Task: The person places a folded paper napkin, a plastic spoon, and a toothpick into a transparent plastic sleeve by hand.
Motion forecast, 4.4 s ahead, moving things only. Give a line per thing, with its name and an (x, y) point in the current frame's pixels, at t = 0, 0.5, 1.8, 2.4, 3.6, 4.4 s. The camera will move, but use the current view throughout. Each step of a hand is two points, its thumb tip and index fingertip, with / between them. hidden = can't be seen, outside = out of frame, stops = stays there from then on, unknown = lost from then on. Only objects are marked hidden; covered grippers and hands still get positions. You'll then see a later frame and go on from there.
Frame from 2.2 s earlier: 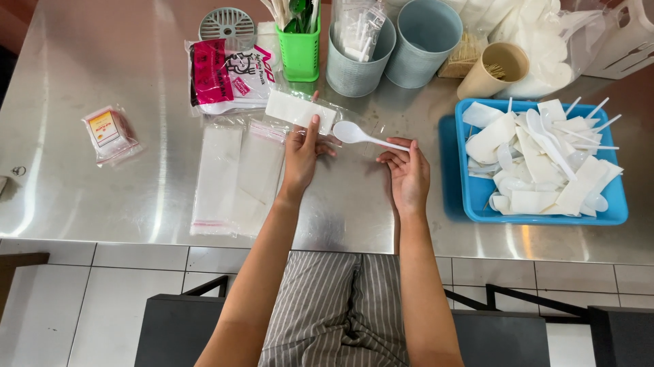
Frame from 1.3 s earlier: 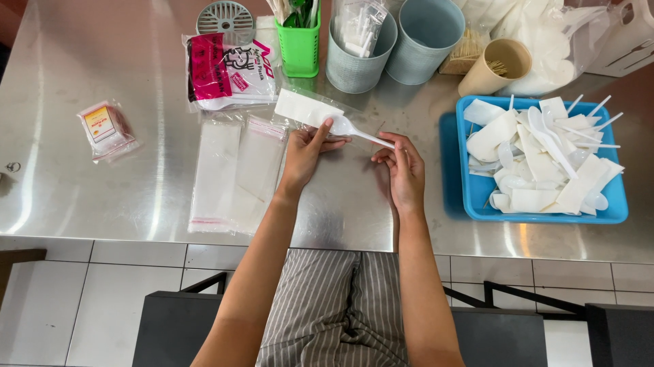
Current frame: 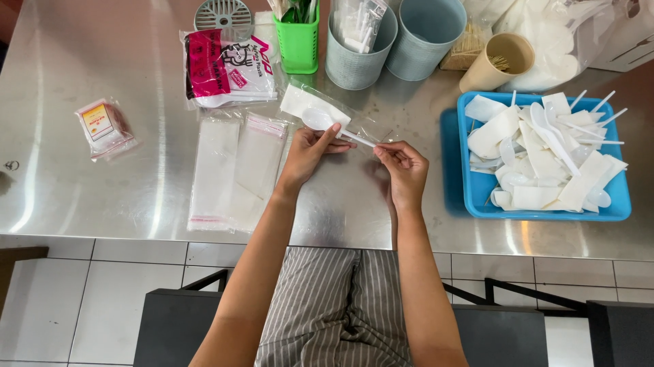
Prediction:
transparent plastic sleeve: (335, 117) (321, 110) (327, 114) (328, 117) (317, 115) (321, 115)
folded white paper napkin: (314, 109) (295, 107) (303, 108) (304, 110) (292, 111) (297, 110)
white plastic spoon: (335, 127) (321, 117) (317, 119) (317, 120) (298, 117) (305, 117)
left hand: (338, 126)/(343, 128) (320, 115)/(328, 118) (328, 117)/(334, 126) (329, 121)/(338, 122) (316, 120)/(315, 131) (320, 120)/(321, 131)
right hand: (374, 147)/(379, 145) (381, 144)/(382, 129) (365, 150)/(368, 130) (363, 152)/(365, 131) (549, 169)/(547, 159) (559, 153)/(561, 148)

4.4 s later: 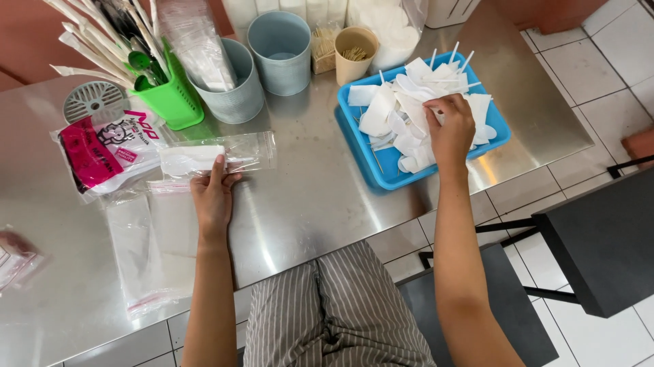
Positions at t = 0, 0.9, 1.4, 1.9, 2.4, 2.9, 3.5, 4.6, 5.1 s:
transparent plastic sleeve: (219, 155) (213, 155) (207, 162) (204, 161) (211, 161) (213, 161) (229, 155) (263, 171) (248, 156)
folded white paper napkin: (192, 160) (185, 158) (180, 159) (183, 157) (188, 156) (190, 156) (208, 152) (253, 191) (245, 182)
white plastic spoon: (203, 163) (200, 163) (197, 165) (198, 163) (201, 164) (203, 165) (219, 160) (263, 186) (252, 176)
wooden toothpick: hidden (254, 153) (252, 155) (251, 159) (250, 156) (251, 155) (264, 146) (238, 142) (237, 143)
left hand: (220, 160)/(226, 170) (216, 155)/(227, 161) (208, 160)/(210, 153) (211, 159)/(215, 156) (216, 159)/(221, 158) (219, 160)/(222, 160) (231, 166)/(229, 163) (248, 176)/(250, 171) (237, 167)/(239, 160)
right hand: (428, 109)/(426, 105) (260, 160)/(256, 152) (265, 162)/(252, 152) (265, 163)/(253, 158) (266, 163)/(256, 157) (265, 159)/(262, 157) (273, 149)/(277, 142) (252, 132)/(238, 117) (230, 135)/(228, 126)

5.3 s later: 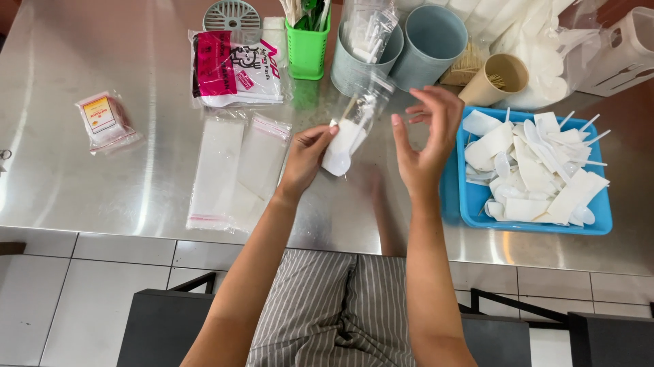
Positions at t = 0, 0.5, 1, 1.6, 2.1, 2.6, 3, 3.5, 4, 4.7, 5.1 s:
transparent plastic sleeve: (358, 122) (337, 113) (332, 116) (327, 115) (321, 122) (330, 113) (347, 106) stops
folded white paper napkin: (344, 146) (334, 136) (338, 140) (339, 140) (335, 143) (342, 136) (351, 131) stops
white plastic spoon: (350, 141) (339, 130) (340, 130) (339, 129) (333, 133) (343, 126) (354, 122) stops
wooden toothpick: (347, 109) (320, 98) (318, 105) (311, 108) (301, 115) (313, 106) (330, 106) (331, 107) (330, 108) (334, 115) (335, 118)
left hand: (335, 129)/(340, 127) (319, 121)/(325, 119) (327, 123)/(324, 121) (321, 124)/(320, 123) (316, 130)/(315, 129) (321, 122)/(324, 120) (336, 124)/(337, 120) (338, 128)/(341, 125) (338, 131)/(337, 128) (334, 127)/(338, 123) (330, 124)/(334, 118)
right hand: (399, 110)/(413, 92) (340, 162)/(343, 158) (349, 159)/(350, 159) (355, 156)/(357, 158) (354, 158)/(355, 160) (359, 154)/(361, 155) (363, 149)/(364, 151) stops

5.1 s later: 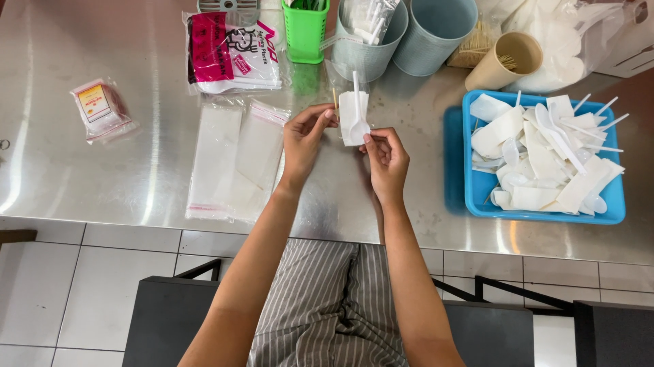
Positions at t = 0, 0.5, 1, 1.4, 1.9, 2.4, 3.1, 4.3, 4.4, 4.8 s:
transparent plastic sleeve: (349, 93) (347, 94) (348, 93) (348, 93) (346, 93) (345, 97) (363, 105) (368, 110) stops
folded white paper napkin: (355, 118) (352, 119) (353, 118) (353, 118) (353, 117) (354, 120) (362, 131) (364, 136) stops
white plastic spoon: (359, 111) (356, 115) (357, 112) (355, 113) (354, 112) (352, 116) (362, 125) (365, 128) stops
wooden toothpick: (336, 105) (336, 116) (338, 122) (338, 124) (337, 125) (342, 133) (347, 145) stops
left hand: (330, 111)/(335, 104) (332, 112)/(331, 108) (335, 113)/(335, 107) (336, 113)/(336, 110) (333, 110)/(335, 107) (341, 117)/(339, 116) (352, 126)/(350, 121) (352, 129)/(347, 114) (353, 131)/(346, 114) (351, 130)/(340, 114)
right hand: (367, 135)/(368, 135) (367, 135)/(367, 136) (367, 135)/(367, 136) (368, 135)/(368, 136) (367, 136)/(368, 136) (357, 139)/(365, 134) (349, 149)/(365, 134) (348, 151)/(364, 132) (352, 146)/(364, 132) (353, 143)/(361, 133)

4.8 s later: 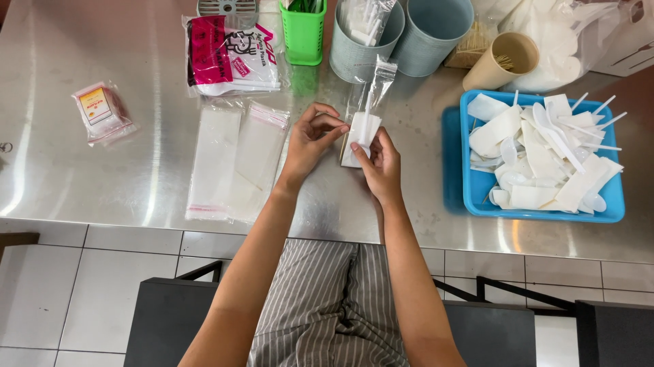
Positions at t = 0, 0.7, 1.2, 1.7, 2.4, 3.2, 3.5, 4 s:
transparent plastic sleeve: (367, 112) (366, 114) (358, 114) (356, 135) (404, 102) outside outside (378, 10)
folded white paper napkin: (361, 139) (361, 138) (356, 140) (344, 153) (384, 122) (377, 15) hidden hidden
white plastic spoon: (364, 131) (367, 128) (362, 127) (352, 144) (395, 117) outside (383, 7) (379, 22)
left hand: (349, 130)/(338, 115) (345, 123)/(333, 117) (345, 123)/(335, 108) (346, 132)/(343, 114) (339, 118)/(338, 118) stops
right hand: (351, 143)/(359, 133) (355, 140)/(362, 138) (348, 144)/(361, 146) (358, 140)/(360, 139) (404, 105)/(416, 100) outside (386, 13)/outside (382, 28)/(385, 17)

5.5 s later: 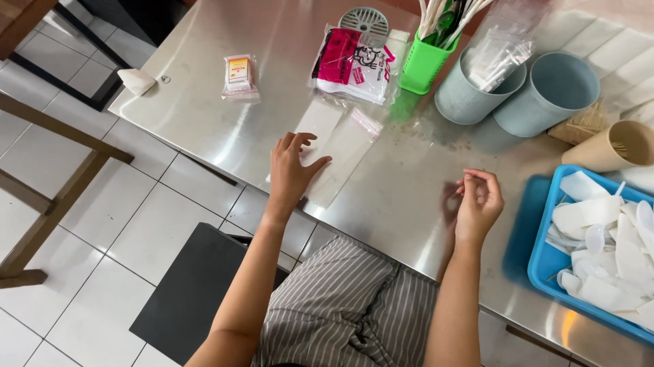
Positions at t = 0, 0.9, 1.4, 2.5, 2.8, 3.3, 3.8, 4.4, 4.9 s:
transparent plastic sleeve: (341, 160) (349, 164) (455, 177) (442, 175) (443, 175) (440, 174) (439, 175) (442, 176) (436, 182)
left hand: (331, 158)/(315, 139) (364, 168)/(355, 167) (472, 184)/(467, 180) (424, 151)/(426, 151) (425, 152)/(422, 157) (423, 148)/(422, 160) (424, 147)/(421, 161) (424, 151)/(420, 158) (427, 157)/(424, 162)
right hand: (467, 177)/(465, 172) (473, 175)/(470, 171) (508, 169)/(468, 163) (487, 180)/(480, 179) (492, 181)/(485, 181) (484, 182)/(482, 179) (479, 186)/(479, 180) (483, 180)/(500, 202) (471, 184)/(464, 182)

